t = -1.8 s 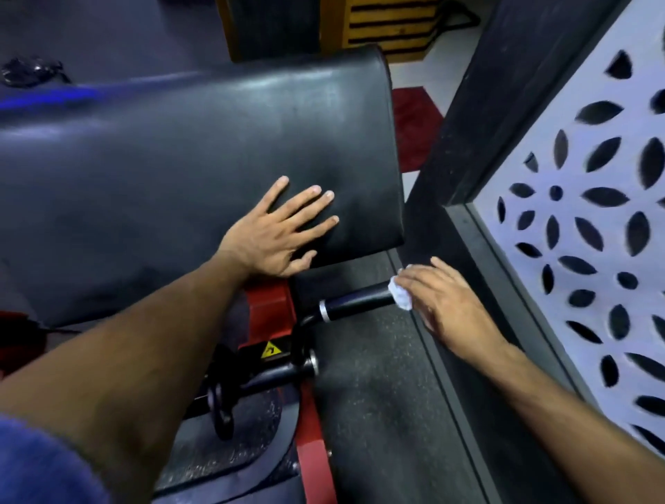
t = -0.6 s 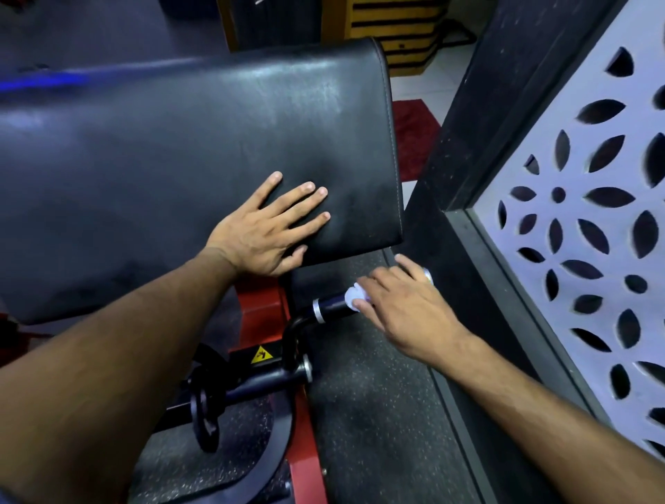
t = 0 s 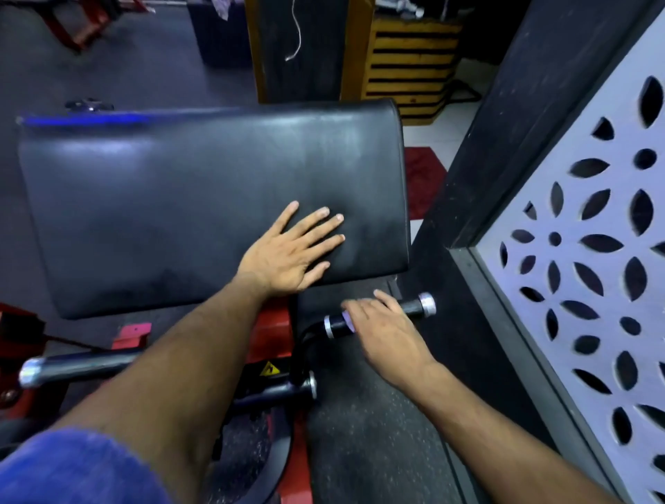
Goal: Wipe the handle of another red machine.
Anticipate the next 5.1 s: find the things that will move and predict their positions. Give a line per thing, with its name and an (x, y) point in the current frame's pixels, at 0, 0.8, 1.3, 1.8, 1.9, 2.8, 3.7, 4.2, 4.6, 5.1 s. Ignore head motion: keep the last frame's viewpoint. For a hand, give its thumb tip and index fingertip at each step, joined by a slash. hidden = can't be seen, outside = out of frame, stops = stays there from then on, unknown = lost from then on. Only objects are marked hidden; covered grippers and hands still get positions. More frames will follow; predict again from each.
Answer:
white cleaning wipe: (348, 320) (365, 318) (374, 317) (410, 296) (420, 298) (440, 293) (356, 316) (394, 305) (416, 308) (428, 309)
left hand: (326, 259)/(337, 229) (317, 278)/(335, 236) (333, 369)/(323, 312) (325, 366)/(333, 311) (322, 363)/(332, 309) (326, 367)/(334, 308) (321, 367)/(313, 316) (316, 373)/(308, 325) (328, 379)/(339, 316) (318, 371)/(339, 316)
right hand: (365, 325)/(349, 314) (341, 318)/(338, 321) (387, 316)/(385, 322) (423, 291)/(413, 305) (433, 302)/(415, 307) (455, 288)/(441, 291) (374, 331)/(373, 328) (397, 306)/(408, 307) (415, 297)/(416, 310) (428, 302)/(427, 316)

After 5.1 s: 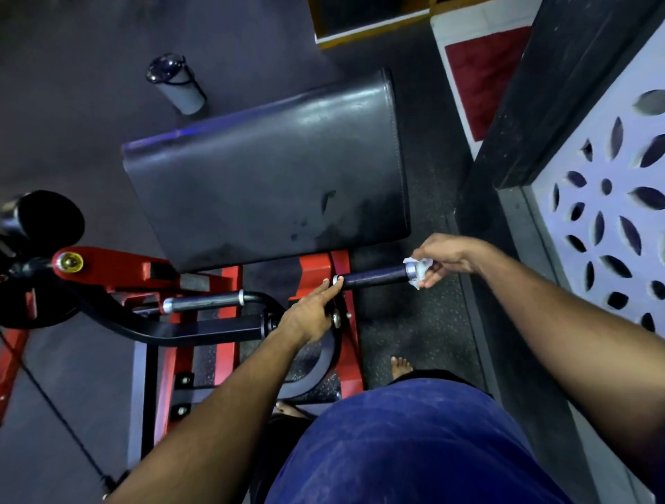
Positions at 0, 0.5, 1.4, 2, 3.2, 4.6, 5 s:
white cleaning wipe: (419, 271) (391, 270) (358, 280) (403, 265) (409, 263) (234, 296) (223, 298)
left hand: (323, 316)/(341, 276) (323, 312)/(340, 273) (318, 314)/(313, 281) (321, 311)/(315, 280) (325, 310)/(317, 279) (177, 303)/(189, 289) (182, 303)/(189, 287)
right hand: (419, 266)/(417, 277) (389, 270)/(389, 272) (358, 284)/(359, 286) (394, 267)/(400, 273) (402, 270)/(404, 272) (231, 298)/(230, 291) (224, 300)/(224, 293)

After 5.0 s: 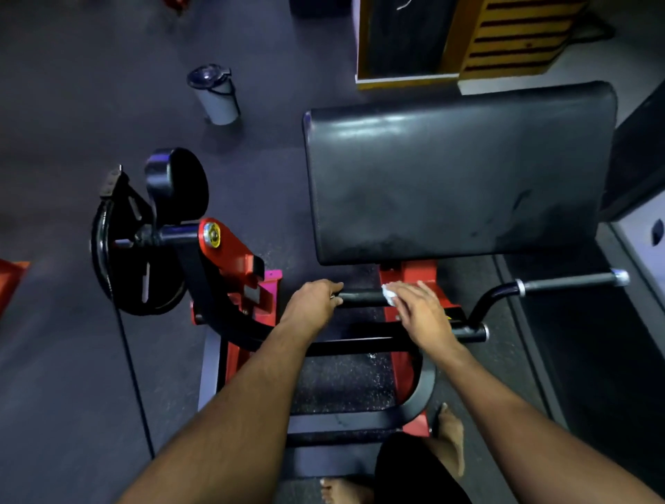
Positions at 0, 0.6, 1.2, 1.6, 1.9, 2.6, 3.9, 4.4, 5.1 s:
white cleaning wipe: (390, 295) (366, 291) (327, 296) (392, 291) (351, 293) (391, 310) (360, 309) (372, 325) (336, 295)
left hand: (337, 297)/(338, 280) (319, 302)/(313, 293) (313, 315)/(320, 290) (323, 310)/(336, 291) (319, 311)/(338, 292) (312, 318)/(334, 293) (296, 328)/(328, 286) (298, 329)/(307, 284) (295, 328)/(296, 283)
right hand: (395, 296)/(387, 290) (363, 290)/(357, 286) (349, 312)/(332, 295) (390, 302)/(384, 289) (357, 303)/(352, 290) (408, 305)/(398, 295) (358, 317)/(364, 304) (381, 327)/(381, 316) (344, 305)/(338, 296)

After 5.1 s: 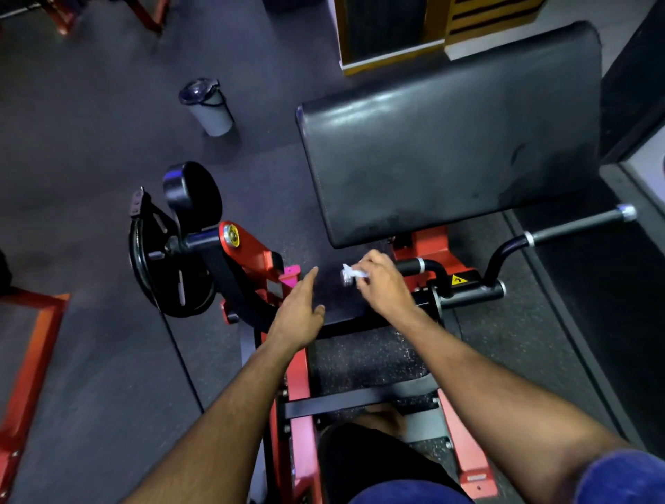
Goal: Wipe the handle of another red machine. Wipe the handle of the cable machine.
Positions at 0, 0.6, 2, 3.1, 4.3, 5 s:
white cleaning wipe: (353, 273) (348, 271) outside outside hidden outside
left hand: (320, 308)/(314, 268) (318, 308)/(303, 277) outside outside unknown
right hand: (362, 281)/(355, 274) (353, 268)/(349, 274) outside outside unknown

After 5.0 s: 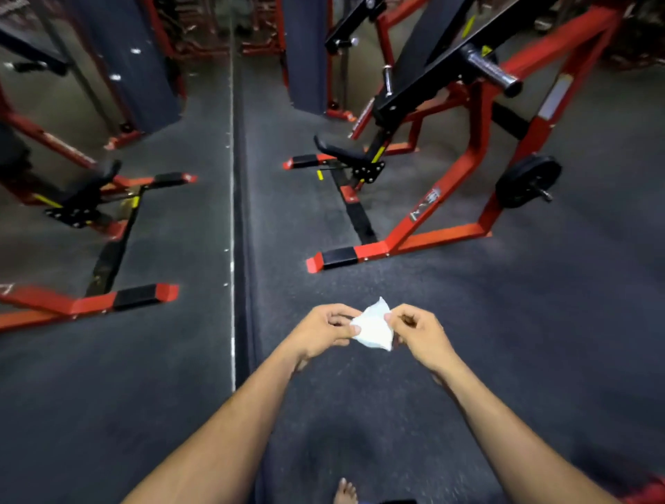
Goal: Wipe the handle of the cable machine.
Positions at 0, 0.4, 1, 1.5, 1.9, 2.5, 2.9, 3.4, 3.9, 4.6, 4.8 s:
white cleaning wipe: (374, 325) (437, 258) (513, 210) (605, 197) (652, 171) outside outside outside outside (646, 35) (620, 29)
left hand: (357, 333)/(362, 322) (410, 251)/(417, 259) (499, 196)/(492, 194) (592, 183)/(594, 180) (648, 156)/(644, 161) outside outside outside outside (640, 41)/(635, 44) (615, 36)/(612, 35)
right hand: (387, 317)/(387, 329) (456, 246)/(449, 252) (555, 209)/(545, 214) (636, 202)/(647, 187) outside outside outside outside outside (648, 32)/(650, 24) (623, 30)/(623, 19)

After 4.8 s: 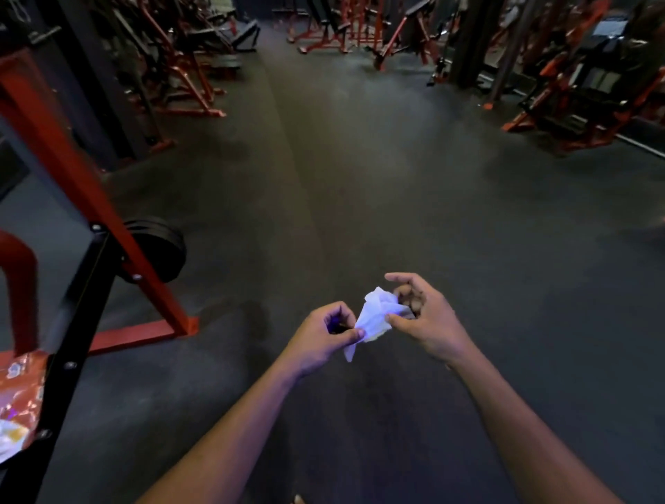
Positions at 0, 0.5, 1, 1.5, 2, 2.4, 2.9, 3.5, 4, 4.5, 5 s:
white cleaning wipe: (375, 317) (318, 241) (283, 160) (232, 123) (203, 106) (186, 81) (141, 65) (97, 30) outside outside outside
left hand: (364, 336)/(351, 334) (307, 230)/(310, 238) (276, 163)/(278, 166) (220, 130)/(218, 128) (195, 106)/(193, 105) (183, 81)/(180, 71) (117, 52)/(116, 48) (65, 20)/(50, 4) outside outside outside
right hand: (387, 322)/(384, 283) (327, 213)/(324, 214) (279, 143)/(281, 144) (233, 109)/(233, 109) (205, 101)/(204, 101) (189, 85)/(182, 81) (141, 59)/(138, 56) (97, 28)/(94, 20) outside outside outside

